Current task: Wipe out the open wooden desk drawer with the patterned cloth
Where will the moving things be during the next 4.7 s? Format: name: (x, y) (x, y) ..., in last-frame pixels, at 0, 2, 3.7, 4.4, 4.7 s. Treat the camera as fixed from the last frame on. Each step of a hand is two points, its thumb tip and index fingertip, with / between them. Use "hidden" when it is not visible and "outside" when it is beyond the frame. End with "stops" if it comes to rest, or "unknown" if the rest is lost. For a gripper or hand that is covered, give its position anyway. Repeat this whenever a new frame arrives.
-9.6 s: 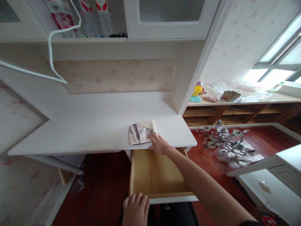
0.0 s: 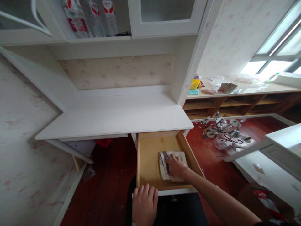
cream patterned cloth: (173, 166) (177, 170) (176, 169) (151, 161) (151, 145)
left hand: (154, 189)/(154, 194) (152, 183)/(151, 189) (149, 178)/(152, 184) (143, 178)/(145, 183) (142, 177)/(145, 184)
right hand: (171, 177)/(165, 161) (184, 183)/(171, 168) (179, 180)/(171, 165) (147, 171)/(145, 157) (149, 152)/(148, 144)

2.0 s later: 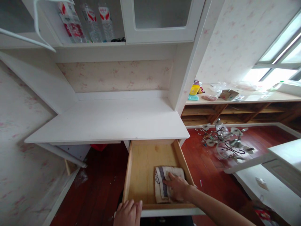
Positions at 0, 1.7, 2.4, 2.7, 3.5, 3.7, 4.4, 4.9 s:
cream patterned cloth: (169, 184) (168, 183) (142, 172) (144, 154) (166, 167) (169, 176) (142, 170) (144, 158)
left hand: (138, 201)/(138, 206) (135, 196)/(138, 202) (129, 193)/(132, 199) (129, 192)/(131, 201) (132, 193)/(132, 203) (132, 194)/(132, 204) (131, 192)/(132, 200) (131, 194)/(133, 201)
right hand: (175, 201)/(163, 182) (170, 197)/(164, 178) (137, 184)/(136, 167) (141, 162)/(141, 152) (169, 178)/(165, 165) (173, 188)/(166, 172) (138, 182)/(137, 167) (145, 167)/(143, 156)

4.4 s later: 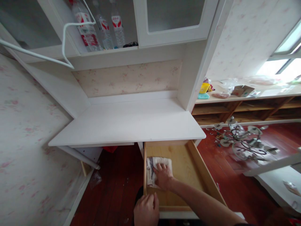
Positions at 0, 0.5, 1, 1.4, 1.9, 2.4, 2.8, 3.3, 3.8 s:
cream patterned cloth: (159, 172) (159, 160) (184, 169) (186, 183) (160, 176) (162, 156) (181, 159) (190, 187) (160, 179)
right hand: (156, 184)/(153, 169) (161, 169)/(157, 158) (190, 187)/(182, 172) (191, 200)/(180, 179) (156, 194)/(153, 173) (160, 167)/(159, 154) (184, 175)/(179, 156) (197, 206)/(185, 183) (163, 205)/(155, 181)

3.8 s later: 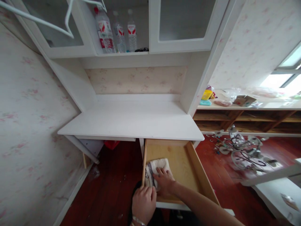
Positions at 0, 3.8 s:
cream patterned cloth: (158, 174) (148, 154)
right hand: (159, 197)/(153, 175) (145, 153)/(146, 150)

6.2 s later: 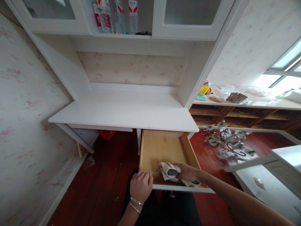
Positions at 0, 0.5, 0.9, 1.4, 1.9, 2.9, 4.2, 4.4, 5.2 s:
cream patterned cloth: (176, 174) (151, 163) (146, 153) (144, 140) (157, 141) (186, 177) (148, 144) (149, 141) (183, 168)
right hand: (178, 177)/(173, 174) (148, 165)/(148, 162) (144, 152)/(144, 151) (146, 144)/(144, 139) (156, 144)/(155, 145) (189, 179)/(185, 176) (151, 148)/(146, 148) (152, 145)/(148, 144) (189, 170)/(184, 168)

